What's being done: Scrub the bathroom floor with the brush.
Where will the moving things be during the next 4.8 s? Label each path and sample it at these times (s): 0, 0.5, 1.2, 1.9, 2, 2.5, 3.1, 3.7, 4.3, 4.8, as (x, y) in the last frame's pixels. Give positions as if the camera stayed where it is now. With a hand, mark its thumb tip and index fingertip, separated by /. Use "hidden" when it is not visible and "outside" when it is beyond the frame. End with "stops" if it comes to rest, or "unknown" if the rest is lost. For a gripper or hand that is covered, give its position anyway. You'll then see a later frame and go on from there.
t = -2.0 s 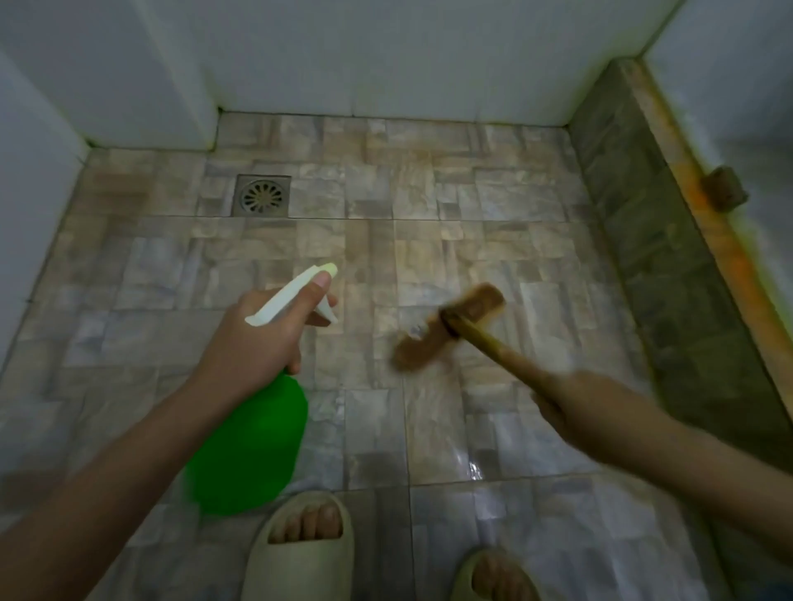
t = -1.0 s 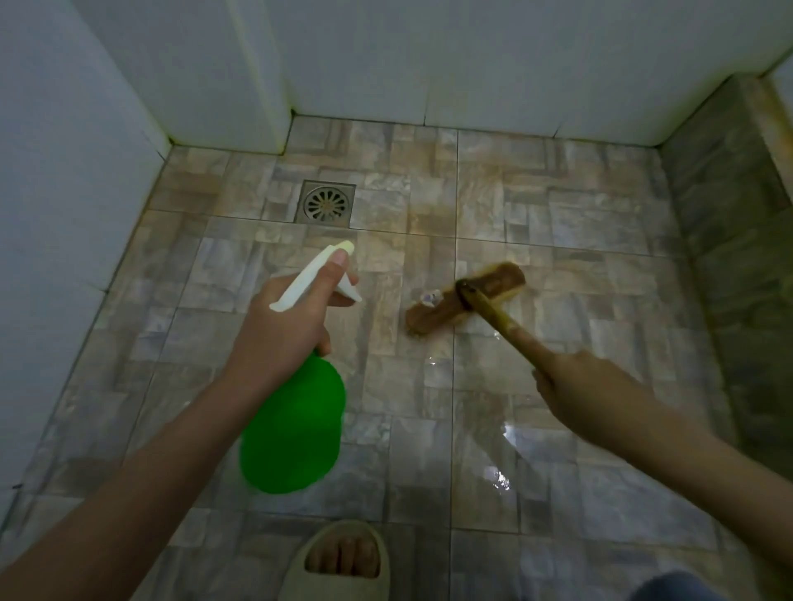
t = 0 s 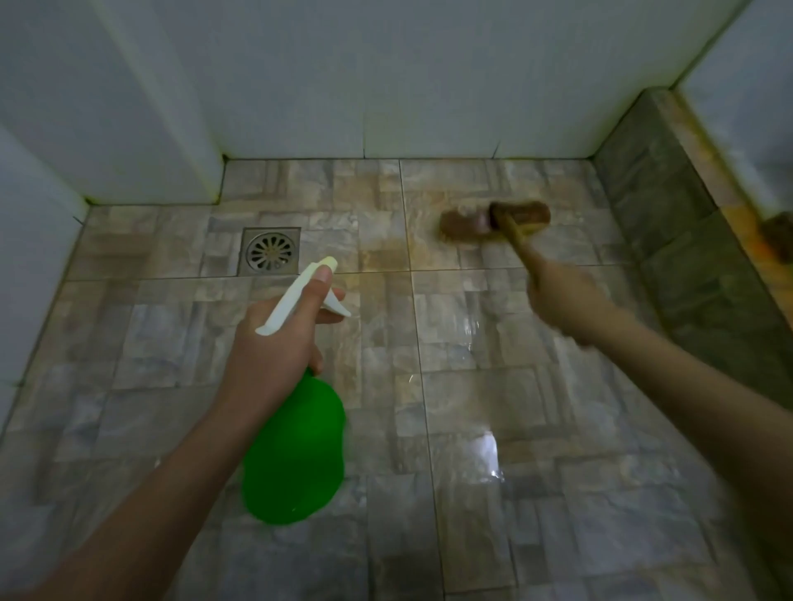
green spray bottle: (297, 436) (256, 429) (180, 466) (140, 492) (149, 496) (160, 501) (196, 524) (212, 511) outside outside
wooden scrub brush: (499, 219) (447, 166) (351, 198) (278, 247) (293, 222) (278, 228) (420, 185) (419, 326) (142, 430) (46, 421)
left hand: (323, 260)/(353, 278) (270, 258)/(306, 281) (184, 280)/(218, 297) (137, 291)/(174, 308) (140, 300)/(182, 311) (156, 295)/(191, 306) (201, 319)/(247, 342) (218, 297)/(264, 322) outside outside
right hand: (535, 277)/(514, 226) (456, 230)/(457, 179) (389, 258)/(361, 200) (347, 306)/(310, 259) (354, 273)/(318, 230) (342, 285)/(309, 241) (467, 227)/(426, 180) (533, 344)/(452, 320) (283, 402)/(195, 407) (185, 354)/(65, 391)

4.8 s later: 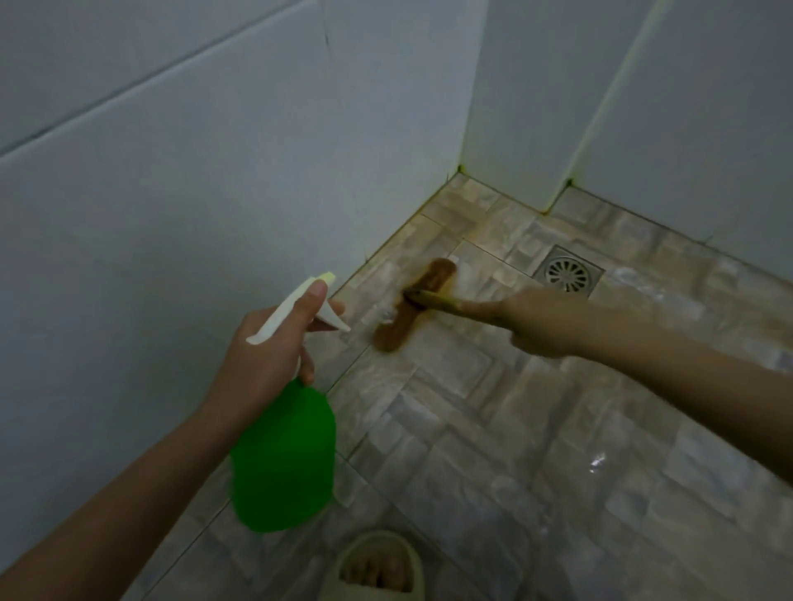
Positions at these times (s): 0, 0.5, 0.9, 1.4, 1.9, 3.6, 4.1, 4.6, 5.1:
green spray bottle: (285, 441) (316, 373) (349, 371) (365, 363) (356, 375) (356, 467) (395, 446) (433, 426) (479, 548)
wooden scrub brush: (418, 300) (432, 204) (473, 222) (501, 233) (489, 226) (472, 309) (531, 298) (589, 287) (702, 391)
left hand: (330, 270)/(352, 295) (351, 212)/(375, 234) (379, 219)/(399, 247) (405, 213)/(414, 252) (389, 230)/(408, 259) (443, 322)/(451, 343) unknown
right hand: (516, 317)/(443, 290) (514, 231)/(471, 202) (554, 233)/(500, 213) (588, 252)/(536, 229) (566, 247)/(516, 222) (534, 366)/(500, 319) unknown

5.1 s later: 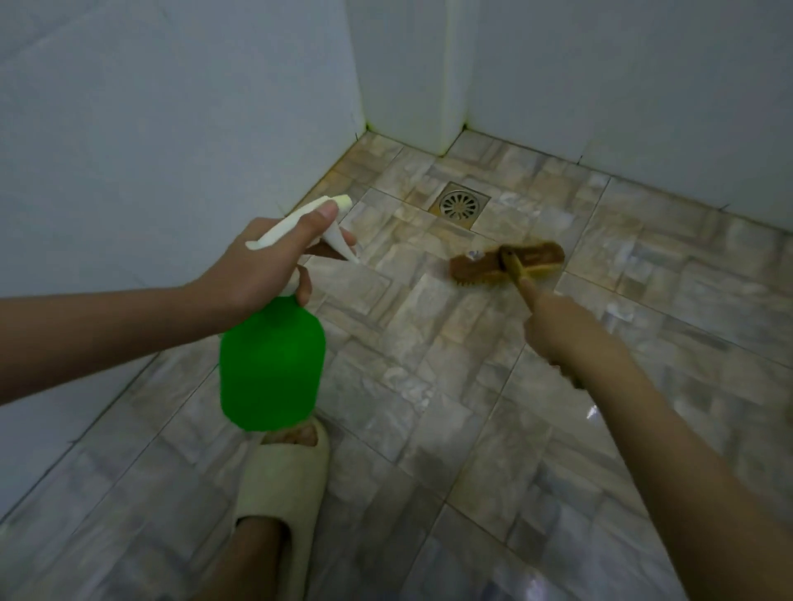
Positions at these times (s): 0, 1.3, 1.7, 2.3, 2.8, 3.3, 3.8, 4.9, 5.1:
green spray bottle: (274, 347) (148, 564) outside outside outside outside outside (56, 447) (63, 430)
wooden scrub brush: (509, 261) (424, 494) (431, 564) (391, 472) (295, 407) (256, 403) (227, 361) (287, 235) (295, 217)
left hand: (328, 204)/(353, 244) (227, 397)/(265, 414) (213, 483)/(263, 482) (277, 507)/(274, 521) (197, 466)/(189, 512) (47, 422)/(114, 426) (18, 395)/(92, 394) (51, 322)/(119, 329) (60, 313)/(127, 326)
right hand: (540, 323)/(511, 257) outside/(444, 519) outside (442, 590)/(429, 508) (356, 483)/(315, 422) (289, 482)/(263, 403) (236, 431)/(239, 354) unknown

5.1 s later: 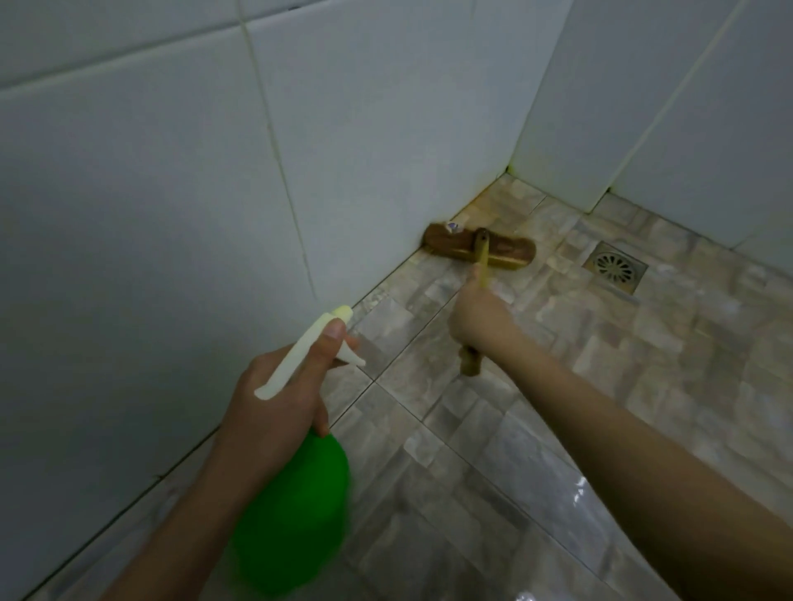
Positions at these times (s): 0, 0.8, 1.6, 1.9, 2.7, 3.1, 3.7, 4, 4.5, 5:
green spray bottle: (299, 493) (431, 505) (686, 547) (661, 479) (509, 320) (530, 302) (544, 325) (548, 340) (535, 349) (543, 331)
wooden scrub brush: (481, 245) (625, 302) (734, 336) (646, 269) (544, 223) (575, 218) (682, 249) (721, 246) (712, 267) (687, 251)
left hand: (329, 317)/(367, 346) (462, 305)/(473, 332) (720, 294)/(671, 326) (698, 220)/(677, 259) (513, 169)/(510, 211) (533, 169)/(549, 201) (607, 194)/(590, 233) (647, 229)/(622, 273) (633, 241)/(603, 282) (625, 205)/(586, 251)
right hand: (464, 313)/(477, 270) (645, 371)/(633, 294) (754, 416)/(730, 334) (672, 329)/(645, 268) (610, 240)/(580, 224) (642, 232)/(612, 222) (746, 285)/(720, 258) (730, 301)/(729, 246) (719, 314)/(716, 266) (685, 303)/(695, 244)

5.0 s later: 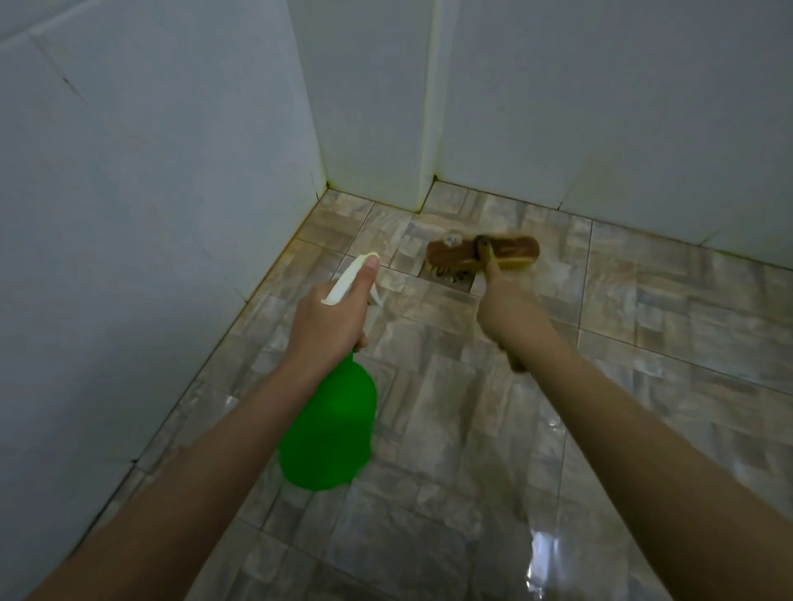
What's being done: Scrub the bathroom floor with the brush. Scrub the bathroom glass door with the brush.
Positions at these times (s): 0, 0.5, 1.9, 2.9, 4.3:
green spray bottle: (332, 411) (320, 415) (309, 431) (321, 423) hidden
wooden scrub brush: (484, 253) (488, 243) (505, 249) (490, 239) hidden
left hand: (373, 252)/(372, 295) (354, 252)/(363, 294) (340, 258)/(356, 296) (356, 253)/(377, 275) unknown
right hand: (495, 306)/(491, 242) (498, 294)/(496, 233) (518, 295)/(513, 237) (502, 290)/(496, 226) unknown

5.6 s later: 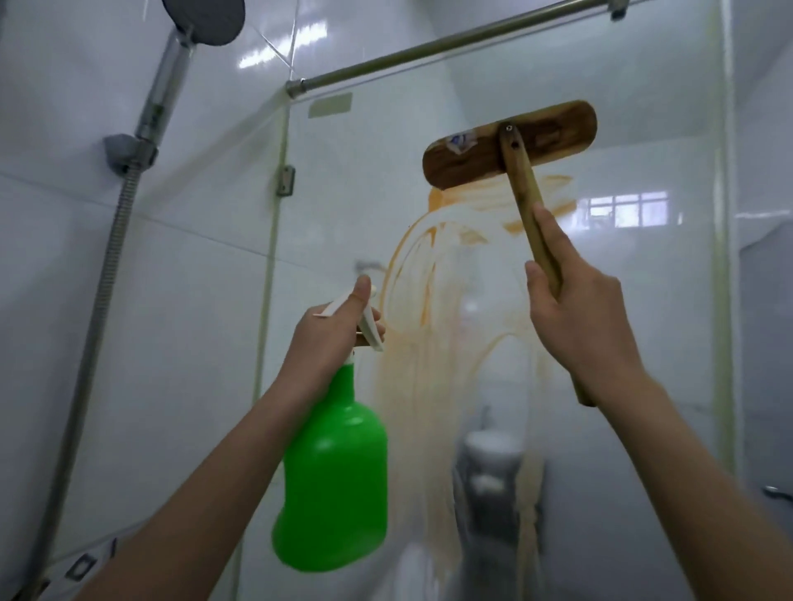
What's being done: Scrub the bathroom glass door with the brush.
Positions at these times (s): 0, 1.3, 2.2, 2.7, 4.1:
green spray bottle: (335, 452) (408, 309) (426, 360) (378, 364) (279, 425)
wooden scrub brush: (512, 145) (561, 125) (527, 149) (522, 194) (386, 263)
left hand: (366, 279)/(379, 321) (416, 164)/(431, 215) (448, 214)/(455, 249) (402, 224)/(416, 256) (315, 293)/(325, 328)
right hand: (533, 262)/(544, 197) (573, 227)/(587, 167) (547, 235)/(550, 173) (535, 291)/(543, 226) (402, 340)/(402, 288)

